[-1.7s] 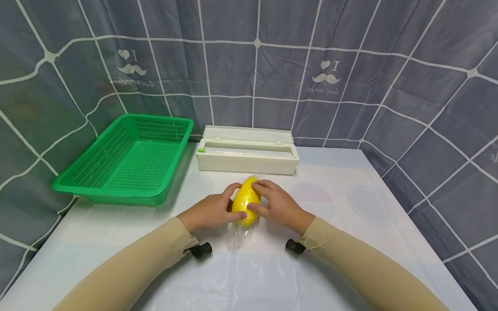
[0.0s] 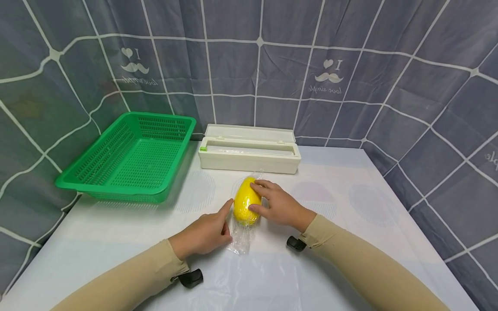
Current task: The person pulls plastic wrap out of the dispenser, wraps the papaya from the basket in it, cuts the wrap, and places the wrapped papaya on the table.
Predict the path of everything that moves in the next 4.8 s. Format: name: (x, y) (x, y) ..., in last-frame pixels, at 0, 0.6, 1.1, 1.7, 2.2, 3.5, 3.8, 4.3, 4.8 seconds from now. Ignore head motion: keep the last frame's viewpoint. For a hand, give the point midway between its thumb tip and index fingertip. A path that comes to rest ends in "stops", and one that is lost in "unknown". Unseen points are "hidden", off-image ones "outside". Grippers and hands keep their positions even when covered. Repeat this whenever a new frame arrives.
left hand: (229, 220) (232, 238) (228, 249) (230, 248) (236, 235) (234, 211) (239, 210) (239, 212) (239, 205)
right hand: (248, 197) (248, 196) (246, 194) (246, 195) (246, 196) (245, 216) (245, 212) (246, 207) (249, 200)

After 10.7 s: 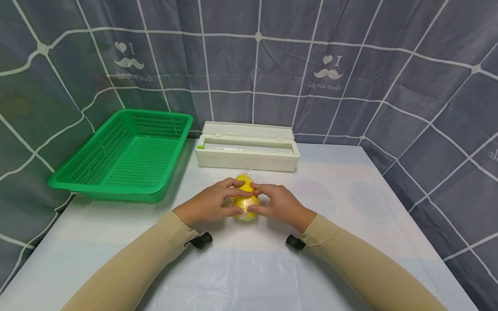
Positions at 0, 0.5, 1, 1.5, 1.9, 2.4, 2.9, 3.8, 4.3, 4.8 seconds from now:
left hand: (245, 204) (246, 207) (246, 204) (241, 199) (243, 200) (245, 201) (235, 195) (236, 201) (233, 202) (234, 207)
right hand: (246, 202) (249, 203) (251, 203) (251, 202) (250, 204) (250, 205) (254, 201) (249, 202) (252, 202) (256, 199)

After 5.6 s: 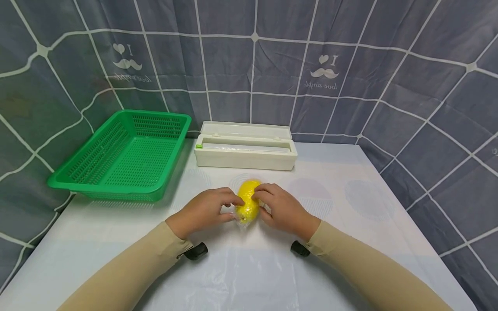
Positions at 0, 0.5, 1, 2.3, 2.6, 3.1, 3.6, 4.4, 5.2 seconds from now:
left hand: (237, 213) (244, 215) (245, 216) (244, 205) (244, 204) (245, 205) (245, 200) (248, 210) (251, 212)
right hand: (253, 204) (250, 223) (254, 219) (251, 214) (254, 215) (257, 211) (250, 209) (255, 213) (259, 210)

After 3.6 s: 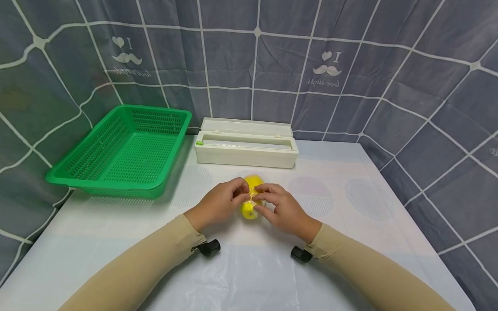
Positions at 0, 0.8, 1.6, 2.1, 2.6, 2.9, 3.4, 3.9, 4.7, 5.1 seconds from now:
left hand: (246, 197) (248, 208) (251, 209) (254, 210) (252, 210) (251, 208) (249, 195) (250, 196) stops
right hand: (251, 206) (256, 210) (260, 207) (260, 211) (262, 210) (260, 207) (258, 207) (258, 211) (257, 206) (258, 202)

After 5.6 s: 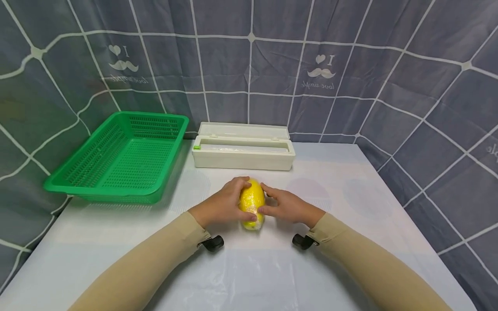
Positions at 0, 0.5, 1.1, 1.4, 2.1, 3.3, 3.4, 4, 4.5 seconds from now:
yellow papaya in clear plastic wrap: (252, 204) (247, 204) (241, 204) stops
left hand: (250, 202) (246, 199) (236, 196) (238, 198) (239, 201) stops
right hand: (256, 196) (251, 198) (247, 206) (251, 203) (249, 204) (248, 201) stops

